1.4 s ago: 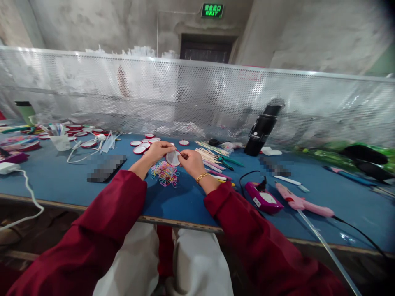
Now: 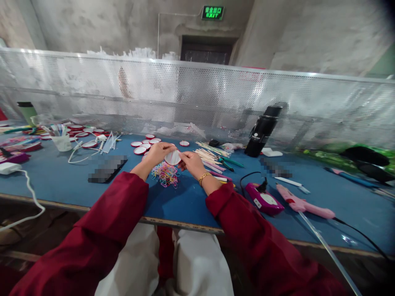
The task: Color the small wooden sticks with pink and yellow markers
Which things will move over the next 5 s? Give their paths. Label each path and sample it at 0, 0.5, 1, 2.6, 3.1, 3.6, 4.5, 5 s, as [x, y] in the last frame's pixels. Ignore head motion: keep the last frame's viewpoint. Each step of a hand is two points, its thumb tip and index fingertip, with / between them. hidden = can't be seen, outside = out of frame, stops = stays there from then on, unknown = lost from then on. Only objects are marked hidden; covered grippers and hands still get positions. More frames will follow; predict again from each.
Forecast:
red-rimmed white lid: [173, 157] [173, 158] [179, 162] [181, 170] stops
left hand: [176, 148]/[177, 150] [174, 145]/[175, 151] [164, 135]/[168, 142] [160, 135]/[154, 143] [164, 138]/[157, 146] [163, 137]/[157, 145] [169, 139]/[162, 148] [168, 139]/[161, 148]
right hand: [178, 153]/[178, 159] [180, 154]/[178, 158] [185, 158]/[185, 160] [227, 129]/[219, 140] [186, 156]/[181, 155] [181, 157]/[175, 155] unknown

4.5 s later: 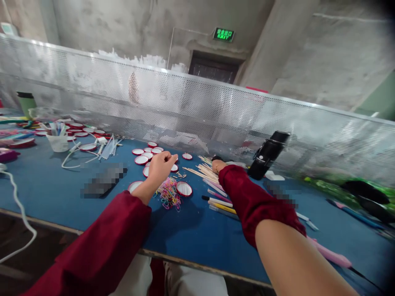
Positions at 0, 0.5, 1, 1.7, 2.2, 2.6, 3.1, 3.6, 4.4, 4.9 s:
small flat wooden stick: hidden hidden hidden [176, 170] [189, 171] [194, 167] [191, 176] [189, 173] [186, 177] [179, 166]
left hand: [176, 155]/[167, 164] [176, 155]/[167, 164] [176, 155]/[169, 163] [180, 160]/[174, 164] [185, 174]/[178, 181] [188, 177]/[183, 185] [191, 183]/[186, 188] [189, 179]/[182, 188] [189, 181]/[184, 187] [182, 168]/[182, 173]

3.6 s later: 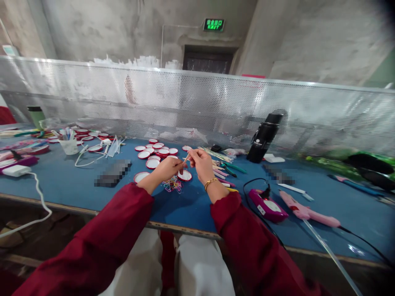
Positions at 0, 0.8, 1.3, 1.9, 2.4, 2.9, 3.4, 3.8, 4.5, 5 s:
small flat wooden stick: [186, 159] [184, 163] [177, 154] [177, 153] [175, 151] [179, 156] [178, 154] [180, 154] [189, 160] [192, 162]
pink marker: [215, 177] [215, 177] [215, 177] [213, 177] [214, 161] [190, 162] [198, 160] [199, 161] [205, 162] [207, 162]
left hand: [187, 164]/[182, 173] [187, 166]/[183, 172] [180, 156]/[181, 160] [179, 154]/[180, 158] [177, 153]/[176, 159] [186, 164]/[186, 165] [187, 160]/[181, 165] [189, 161]/[182, 167] [191, 168]/[186, 171] [192, 168]/[185, 171]
right hand: [190, 150]/[189, 154] [185, 155]/[185, 157] [212, 142]/[209, 144] [218, 178]/[218, 177] [213, 163]/[213, 162] [189, 167]/[187, 164] [195, 160]/[201, 149] [196, 159]/[193, 158] [204, 156]/[195, 162] [205, 154]/[195, 162]

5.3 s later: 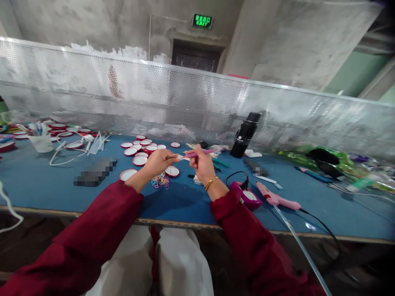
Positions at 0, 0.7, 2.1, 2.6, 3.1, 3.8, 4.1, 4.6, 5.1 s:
small flat wooden stick: [180, 156] [177, 154] hidden [177, 149] [180, 155] [188, 159] [188, 159] [187, 159] [180, 155]
pink marker: [199, 153] [193, 154] [183, 141] [188, 145] [190, 142] [198, 135] [198, 135] [196, 139] [195, 149]
left hand: [176, 158]/[172, 161] [177, 157]/[168, 164] [181, 142]/[181, 146] [181, 148]/[181, 150] [183, 151]/[183, 154] [187, 163]/[189, 164] [192, 174]/[198, 176] [189, 159]/[192, 163] [184, 152]/[185, 155]
right hand: [205, 142]/[194, 151] [180, 157]/[183, 148] [177, 135]/[175, 138] [186, 140]/[182, 133] [192, 139]/[183, 137] [201, 130]/[190, 131] [200, 131]/[194, 129] [194, 138]/[194, 135] [190, 148]/[187, 144]

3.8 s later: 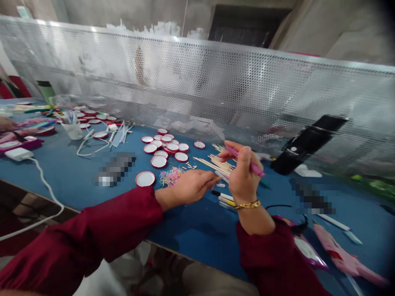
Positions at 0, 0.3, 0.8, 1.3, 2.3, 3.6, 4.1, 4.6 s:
small flat wooden stick: [216, 178] [216, 178] [215, 178] [206, 170] [202, 167] stops
pink marker: [244, 160] [245, 158] [239, 164] [233, 175] [217, 180] stops
left hand: [215, 183]/[216, 183] [218, 199]/[226, 202] [217, 180]/[220, 185] [211, 168]/[212, 170] [209, 172]/[206, 174] [211, 173]/[209, 174] stops
right hand: [247, 148]/[226, 143] [244, 147]/[233, 141] [232, 155]/[232, 151] [222, 166]/[219, 160] [207, 170]/[210, 170] [209, 169]/[211, 169] stops

